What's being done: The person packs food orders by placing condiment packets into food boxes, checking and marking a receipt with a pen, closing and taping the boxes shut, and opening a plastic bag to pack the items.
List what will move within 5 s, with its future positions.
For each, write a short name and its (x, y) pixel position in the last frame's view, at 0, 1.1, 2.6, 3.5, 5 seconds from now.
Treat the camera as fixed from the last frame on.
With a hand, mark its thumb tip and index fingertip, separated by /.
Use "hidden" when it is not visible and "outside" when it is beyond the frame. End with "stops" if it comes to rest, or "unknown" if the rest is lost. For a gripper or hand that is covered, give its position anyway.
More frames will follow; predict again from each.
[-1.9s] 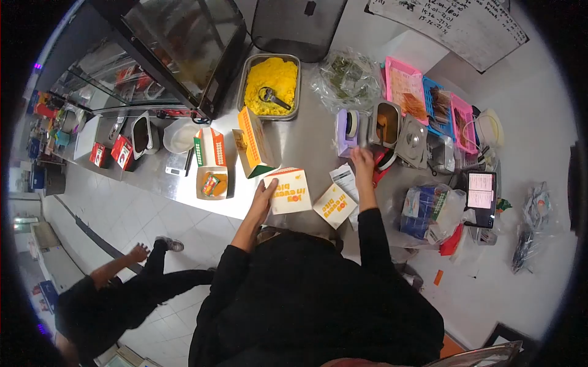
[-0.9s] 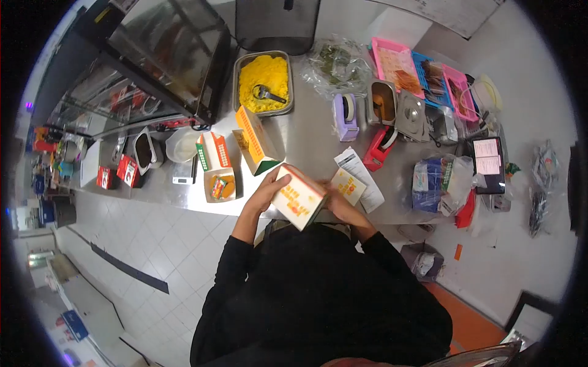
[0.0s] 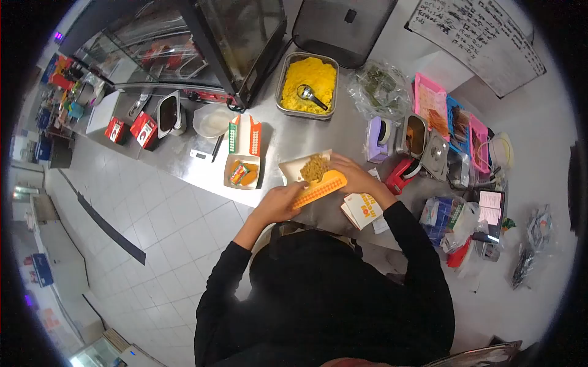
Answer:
large white food box with orange lettering: (312, 179) (308, 198) (321, 171) (294, 214) (305, 174)
left hand: (301, 208)/(302, 185) (281, 190)/(277, 202) (304, 146)/(311, 150) (294, 185)/(298, 162) (304, 148)/(292, 137)
right hand: (335, 186)/(329, 166) (317, 178)/(324, 172) (402, 191)/(403, 189) (354, 187)/(345, 192) (314, 172)/(309, 153)

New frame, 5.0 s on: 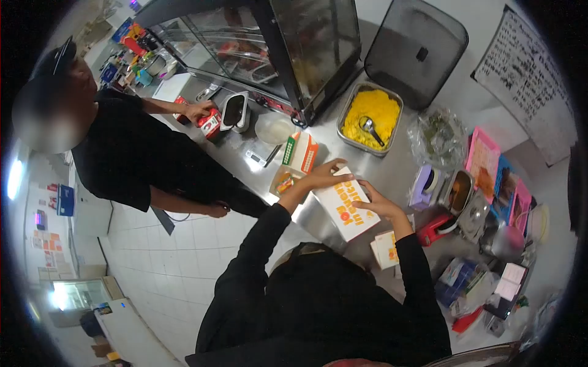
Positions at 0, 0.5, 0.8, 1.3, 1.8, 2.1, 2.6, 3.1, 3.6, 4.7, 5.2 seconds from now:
large white food box with orange lettering: (346, 203) (371, 190) stops
small white food box with orange lettering: (293, 168) (307, 180) (311, 186) (311, 198) (314, 198) (317, 195) (317, 197) (337, 209) (352, 217) (339, 264) (384, 194)
left hand: (350, 180)/(343, 166) (329, 198)/(331, 188) (303, 213)/(295, 201) (294, 186)/(302, 190) (294, 188)/(298, 194) (298, 185)/(304, 189) (300, 187)/(298, 184) (336, 187)/(337, 190) (362, 198)/(360, 203) (351, 264)/(353, 251) (323, 177)/(316, 170)
right hand: (354, 204)/(355, 185) (365, 186)/(360, 169) (327, 203)/(330, 188) (313, 186)/(322, 183) (317, 186)/(328, 181) (319, 184)/(325, 180) (321, 185)/(324, 184) (387, 202)/(388, 198) (426, 244)/(425, 241) (342, 263)/(340, 260) (392, 188)/(399, 182)

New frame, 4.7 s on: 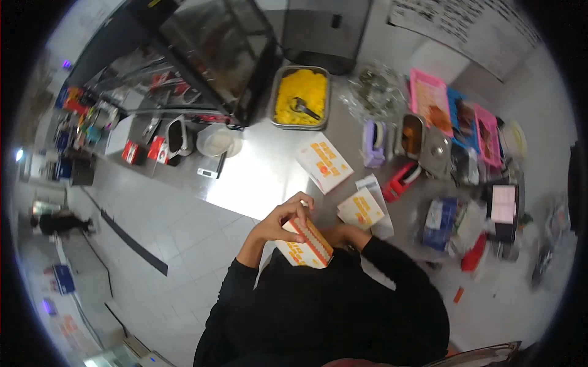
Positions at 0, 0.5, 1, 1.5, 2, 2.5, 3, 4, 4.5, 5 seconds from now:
small white food box with orange lettering: (304, 244) (339, 164) (326, 161) stops
small red food box: (131, 153) (131, 153) (131, 153) (131, 152) (134, 153) (129, 167) (160, 153) (264, 164) stops
larger red food box: (159, 150) (159, 150) (159, 150) (159, 150) (155, 148) (150, 178) (253, 173) (276, 186) stops
left hand: (305, 239)/(302, 225) (261, 167)/(254, 163) (143, 175)/(145, 177) (138, 147)/(131, 162) (137, 145)/(125, 149) (130, 160)/(119, 162) (156, 165)/(146, 139) (281, 178)/(259, 154) (282, 181)/(262, 157) (274, 188)/(262, 159)
right hand: (308, 242)/(308, 240) (338, 155)/(344, 147) (298, 139)/(316, 134) (199, 152)/(201, 139) (157, 164)/(152, 140) (155, 194)/(146, 173) (248, 190)/(256, 169) (389, 196)/(384, 197) (391, 198)/(392, 200) (273, 175)/(281, 181)

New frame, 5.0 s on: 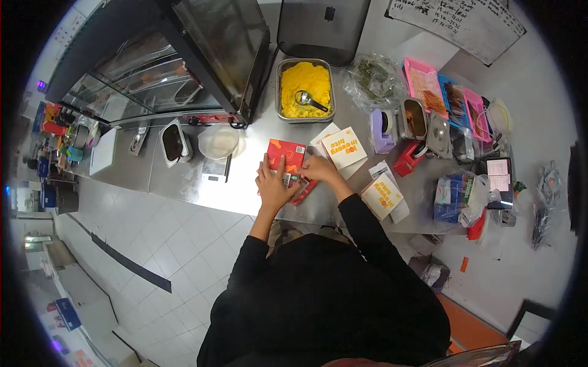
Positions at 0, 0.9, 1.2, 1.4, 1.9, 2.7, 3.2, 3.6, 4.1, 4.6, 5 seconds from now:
small red food box: (285, 162) (242, 185) stops
larger red food box: (302, 190) (302, 190) (302, 190) (302, 190) (297, 175) (299, 175) (308, 175) (308, 175) (297, 173) stops
left hand: (298, 184)/(284, 156) (261, 193)/(235, 180) (259, 184)/(234, 182) (279, 169)/(253, 164) (311, 188)/(303, 162) (310, 190)/(303, 167) (401, 168)/(410, 162) (403, 172)/(410, 162) (310, 187)/(299, 172) (308, 189)/(299, 175) (308, 189)/(300, 177)
right hand: (296, 171)/(303, 176) (417, 168)/(420, 168) (412, 166)/(410, 163) (403, 171)/(400, 170) (400, 167)/(400, 171) (403, 168)/(400, 169) (403, 168)/(398, 169) (394, 176)/(393, 176) (306, 183)/(311, 186) (314, 181)/(317, 182) (308, 177)/(313, 178)

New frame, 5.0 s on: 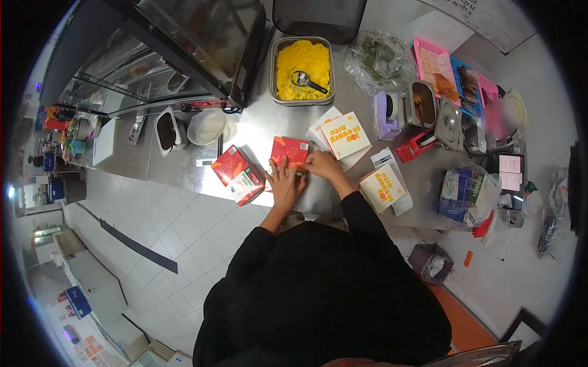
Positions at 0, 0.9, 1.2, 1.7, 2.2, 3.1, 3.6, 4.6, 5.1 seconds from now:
small white food box with orange lettering: (383, 187) (383, 187) (383, 187) (383, 187) (383, 187) (367, 181) (355, 173) stops
larger red food box: (288, 162) (289, 161) (289, 161) (284, 162) (277, 161) stops
white paper receipt: (394, 180) (394, 180) (394, 180) (394, 180) (420, 183) (362, 183) (355, 174) stops
left hand: (303, 178)/(294, 165) (303, 179)/(300, 169) (302, 179)/(299, 170) (308, 171)/(296, 162) (375, 185)/(367, 172) (365, 187)/(349, 170) (358, 190)/(328, 155) (351, 187)/(322, 157) (355, 183)/(328, 156)
right hand: (304, 165)/(309, 165) (309, 169)/(310, 168) (309, 170)/(311, 168) (383, 180)/(384, 177) (423, 191)/(431, 180) (411, 145)/(410, 145) (402, 149)/(401, 147) (401, 148)/(400, 149) (405, 152)/(405, 150)

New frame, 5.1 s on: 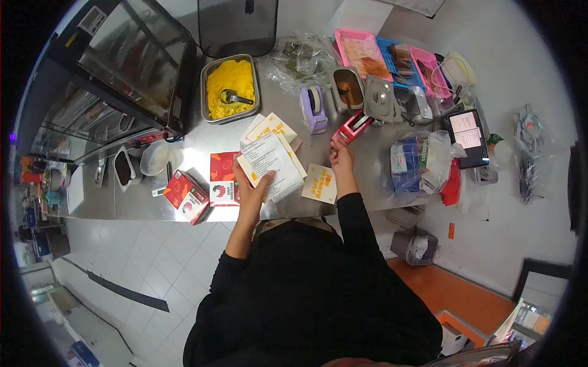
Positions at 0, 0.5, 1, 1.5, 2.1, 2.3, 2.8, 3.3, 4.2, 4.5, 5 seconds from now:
small white food box with orange lettering: (271, 163) (271, 167) (259, 165) (231, 166) (238, 159) (238, 162) (252, 169) (240, 172) (233, 191) (226, 171) (172, 189)
larger red food box: (225, 179) (225, 179) (225, 179) (225, 179) (225, 179) (225, 179) (225, 179) (225, 179) (225, 179) (225, 179) (198, 208)
white paper receipt: (272, 167) (271, 170) (260, 169) (234, 170) (243, 164) (244, 165) (257, 172) (245, 176) (241, 191) (232, 172) (180, 190)
left hand: (272, 174)/(245, 156) (271, 176)/(244, 157) (256, 173)/(233, 155) (228, 175)/(205, 160) (237, 172)/(214, 155) (241, 172)/(214, 150) (251, 177)/(229, 157) (235, 179)/(215, 165) (235, 206)/(206, 180) (218, 173)/(204, 172) (166, 199)/(167, 201)
right hand: (336, 138)/(336, 137) (333, 142)/(337, 142) (325, 144)/(326, 145) (308, 122)/(321, 116) (308, 134)/(308, 136) (291, 135)/(292, 139) (288, 156)/(295, 154) (317, 122)/(317, 121) (247, 191)/(263, 175) (234, 174)/(241, 172) (173, 185)/(186, 178)

